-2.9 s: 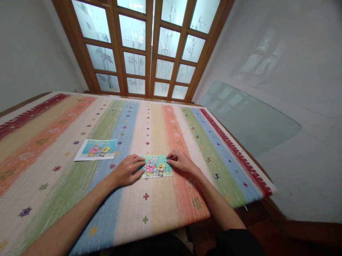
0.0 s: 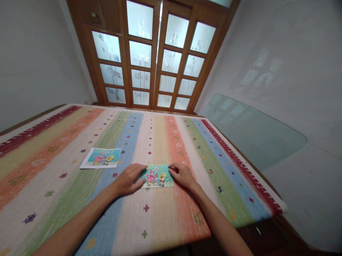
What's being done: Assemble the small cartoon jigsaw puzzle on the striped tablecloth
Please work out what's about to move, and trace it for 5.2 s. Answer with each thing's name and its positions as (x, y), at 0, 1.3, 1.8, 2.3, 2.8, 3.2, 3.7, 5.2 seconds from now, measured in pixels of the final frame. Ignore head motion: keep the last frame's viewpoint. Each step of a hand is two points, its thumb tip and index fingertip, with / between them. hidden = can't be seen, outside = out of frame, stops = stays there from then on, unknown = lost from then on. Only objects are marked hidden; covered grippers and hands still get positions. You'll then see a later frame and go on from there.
left hand: (144, 179)/(148, 169) (145, 182)/(147, 168) (146, 181)/(148, 168) (145, 181)/(148, 166) (142, 185)/(145, 166) (143, 184)/(146, 166) (142, 180)/(146, 165) (142, 175)/(145, 162)
right hand: (169, 170)/(168, 170) (169, 169)/(168, 170) (168, 170)/(168, 170) (168, 169)/(168, 169) (169, 186)/(168, 168) (169, 185)/(167, 168) (168, 181)/(166, 166) (168, 175)/(164, 168)

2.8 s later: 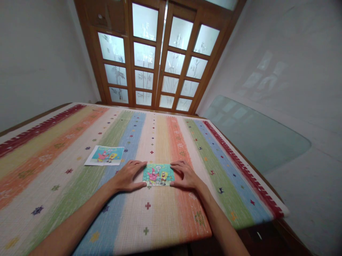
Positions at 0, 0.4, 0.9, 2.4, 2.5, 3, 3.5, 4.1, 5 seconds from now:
cartoon reference picture card: (105, 156) (105, 156) (105, 156) (105, 156) (105, 156) (105, 156) (111, 154) (117, 152) (153, 147)
left hand: (144, 183)/(148, 164) (145, 183)/(148, 165) (144, 179)/(148, 164) (144, 174)/(148, 161) (145, 174)/(147, 161) (132, 159)/(133, 151) unknown
right hand: (171, 185)/(169, 168) (171, 185)/(168, 168) (169, 181)/(168, 166) (169, 175)/(165, 167) (169, 174)/(166, 167) (174, 167)/(170, 164) (172, 166)/(171, 161) (170, 169)/(167, 164) (170, 158)/(167, 154)

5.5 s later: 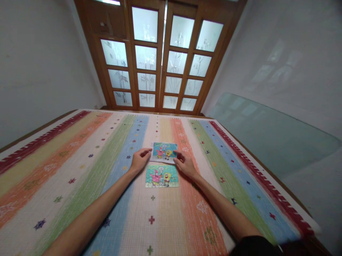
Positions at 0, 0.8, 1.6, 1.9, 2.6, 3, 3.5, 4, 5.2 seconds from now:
cartoon jigsaw puzzle: (162, 176) (162, 176) (162, 176) (162, 176) (162, 176) (162, 176) (162, 176) (162, 176) (191, 168)
left hand: (151, 154)/(152, 151) (150, 156)/(150, 153) (150, 156)/(150, 154) (150, 156)/(150, 154) (150, 156)/(150, 155) (150, 156)/(150, 155) (149, 156)/(151, 156) (149, 158)/(152, 159) (151, 160)/(153, 159)
right hand: (175, 159)/(173, 153) (176, 159)/(173, 156) (176, 159)/(173, 156) (176, 159)/(173, 157) (175, 160)/(172, 158) (176, 160)/(173, 157) (175, 161)/(171, 159) (174, 161)/(170, 160) (185, 176)/(182, 166)

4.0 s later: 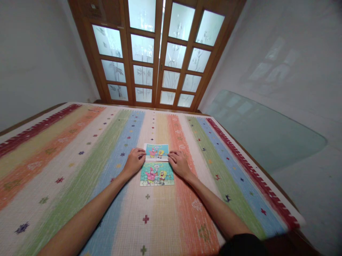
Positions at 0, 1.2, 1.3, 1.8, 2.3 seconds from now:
cartoon jigsaw puzzle: (157, 174) (187, 165) (189, 162) (188, 153) (189, 155)
right hand: (170, 158)/(166, 157) (181, 173)/(177, 163) (183, 170)/(180, 160) (184, 159)/(180, 152) (179, 158)/(177, 150)

